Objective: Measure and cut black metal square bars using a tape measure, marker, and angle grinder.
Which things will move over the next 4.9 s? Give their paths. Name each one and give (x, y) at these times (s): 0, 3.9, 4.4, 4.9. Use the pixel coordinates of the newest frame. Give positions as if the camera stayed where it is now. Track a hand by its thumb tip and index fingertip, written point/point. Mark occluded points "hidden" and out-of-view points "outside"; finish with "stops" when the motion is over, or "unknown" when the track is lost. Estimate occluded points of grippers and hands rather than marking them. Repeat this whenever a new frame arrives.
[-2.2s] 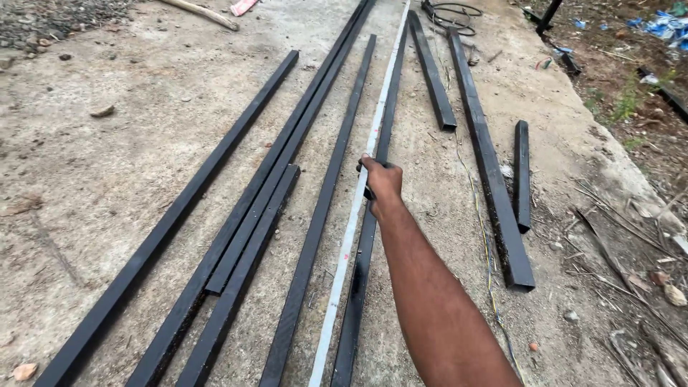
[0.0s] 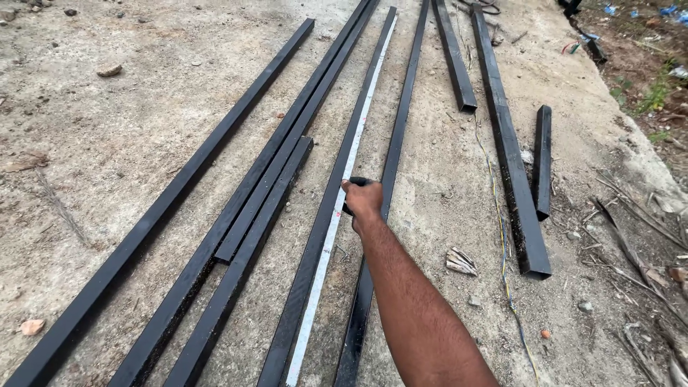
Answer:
black marker: (359, 182) (363, 168) (359, 179) (363, 244)
right hand: (344, 186)/(345, 184) (346, 170)/(346, 171) (342, 182)/(342, 183) (345, 243)/(345, 248)

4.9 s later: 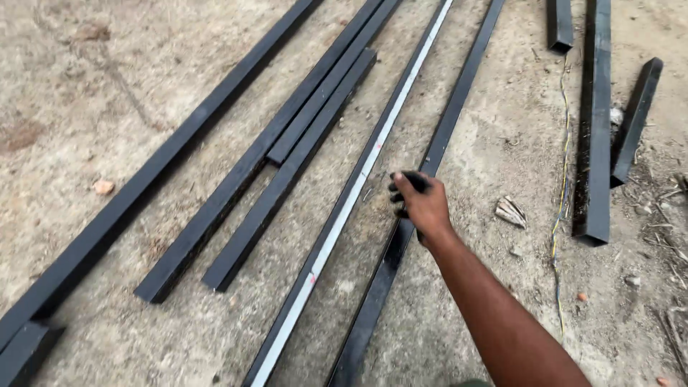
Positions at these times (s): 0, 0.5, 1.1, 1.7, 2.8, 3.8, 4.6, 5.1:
black marker: (415, 181) outside outside outside outside outside outside outside
right hand: (398, 176)/(395, 182) outside outside outside outside outside outside outside

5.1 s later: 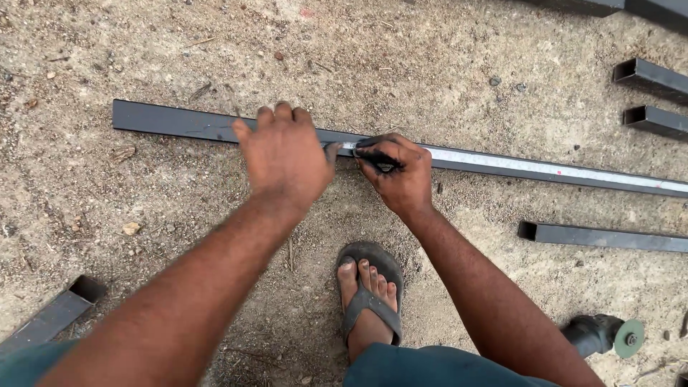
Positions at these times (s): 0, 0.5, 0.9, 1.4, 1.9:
tape measure: (314, 147) (328, 139) (334, 141) (335, 140) (327, 137)
black marker: (377, 157) (373, 150) (371, 150) (364, 152) (353, 213)
left hand: (330, 152)/(292, 127) (328, 145)/(301, 118) (330, 150)/(305, 121) (330, 150)/(310, 117) (327, 143)/(311, 108)
right hand: (359, 162)/(359, 152) (356, 150)/(356, 142) (356, 148)/(356, 144) (358, 152)/(356, 149) (357, 231)/(345, 222)

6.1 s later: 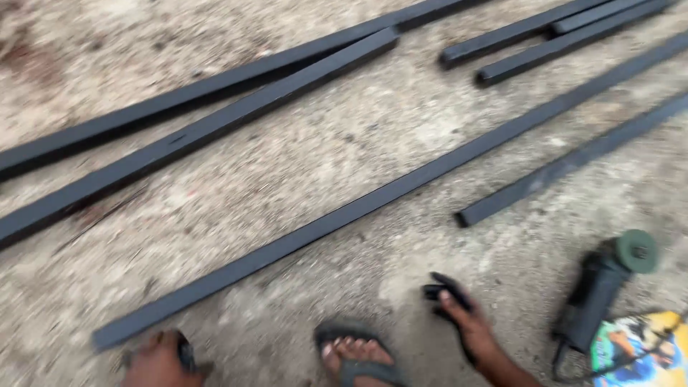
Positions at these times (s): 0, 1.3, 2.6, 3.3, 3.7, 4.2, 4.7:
long black square metal bar: (398, 188) (454, 155) (460, 158) (460, 158) (460, 158) (458, 164) (470, 164)
angle grinder with green disc: (598, 290) (574, 280) (464, 237) (459, 233) (488, 228) (495, 234) (480, 236)
left hand: (193, 375)/(163, 349) (277, 258)/(278, 249) (494, 319)/(462, 285) (487, 319)/(464, 287) (357, 280)/(333, 246) (305, 261)/(297, 244) (308, 255)/(311, 234)
right hand: (443, 296)/(434, 281) (562, 272)/(571, 287) (452, 258)/(459, 236) (448, 246)/(454, 230) (475, 243)/(485, 226) (484, 254)/(491, 232) (469, 255)/(478, 231)

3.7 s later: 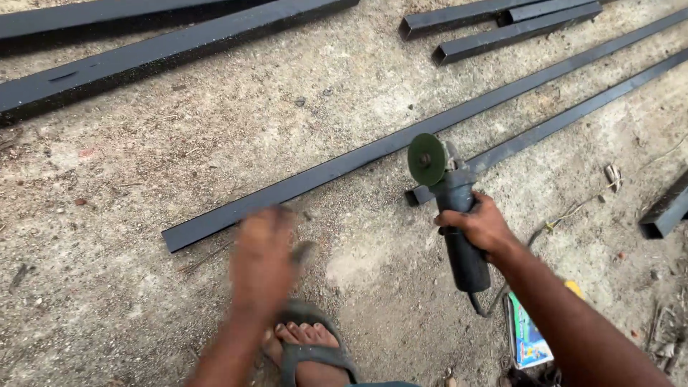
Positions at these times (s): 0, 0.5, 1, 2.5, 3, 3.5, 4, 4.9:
long black square metal bar: (430, 126) (434, 135) (445, 137) (429, 142) (427, 143) (427, 143) (427, 142) (435, 143)
angle grinder with green disc: (455, 206) (460, 214) (444, 215) (429, 211) stops
left hand: (312, 250)/(288, 212) (255, 227)/(247, 207) (259, 220)/(264, 198) (248, 224)/(252, 211) (250, 223)/(253, 210) (249, 220)/(253, 208) (251, 220)/(255, 210) (257, 219)/(261, 211)
right hand: (437, 221)/(447, 205) (444, 233)/(453, 212) (429, 233)/(440, 210) (419, 228)/(432, 199) (420, 229)/(431, 204) (420, 228)/(433, 202) (420, 226)/(429, 205) (424, 224)/(431, 205)

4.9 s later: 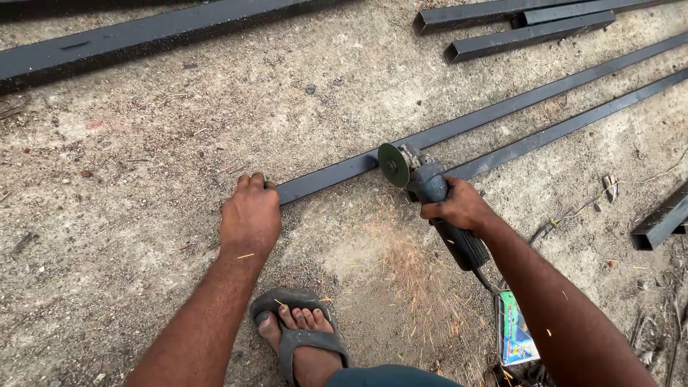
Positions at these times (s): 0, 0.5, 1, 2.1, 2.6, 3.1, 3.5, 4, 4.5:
long black square metal bar: (441, 132) (442, 133) (440, 134) (441, 139) (443, 138) (444, 138) (444, 139) (465, 123) (481, 133)
angle grinder with green disc: (434, 198) (435, 196) (435, 194) (434, 195) (436, 193) (436, 192) (435, 190) (460, 188) (461, 198)
left hand: (259, 206)/(263, 198) (256, 206)/(262, 200) (256, 208)/(264, 202) (263, 209)/(269, 205) (263, 209)/(270, 203) (264, 210)/(271, 204) (264, 212)/(271, 207) (272, 212)/(276, 191) (281, 243)/(302, 229)
right hand: (426, 216)/(434, 197) (427, 215)/(434, 196) (428, 213)/(437, 196) (428, 214)/(439, 197) (429, 213)/(439, 198) (430, 212)/(439, 196) (430, 212)/(440, 196) (452, 206)/(463, 187) (455, 216)/(464, 195)

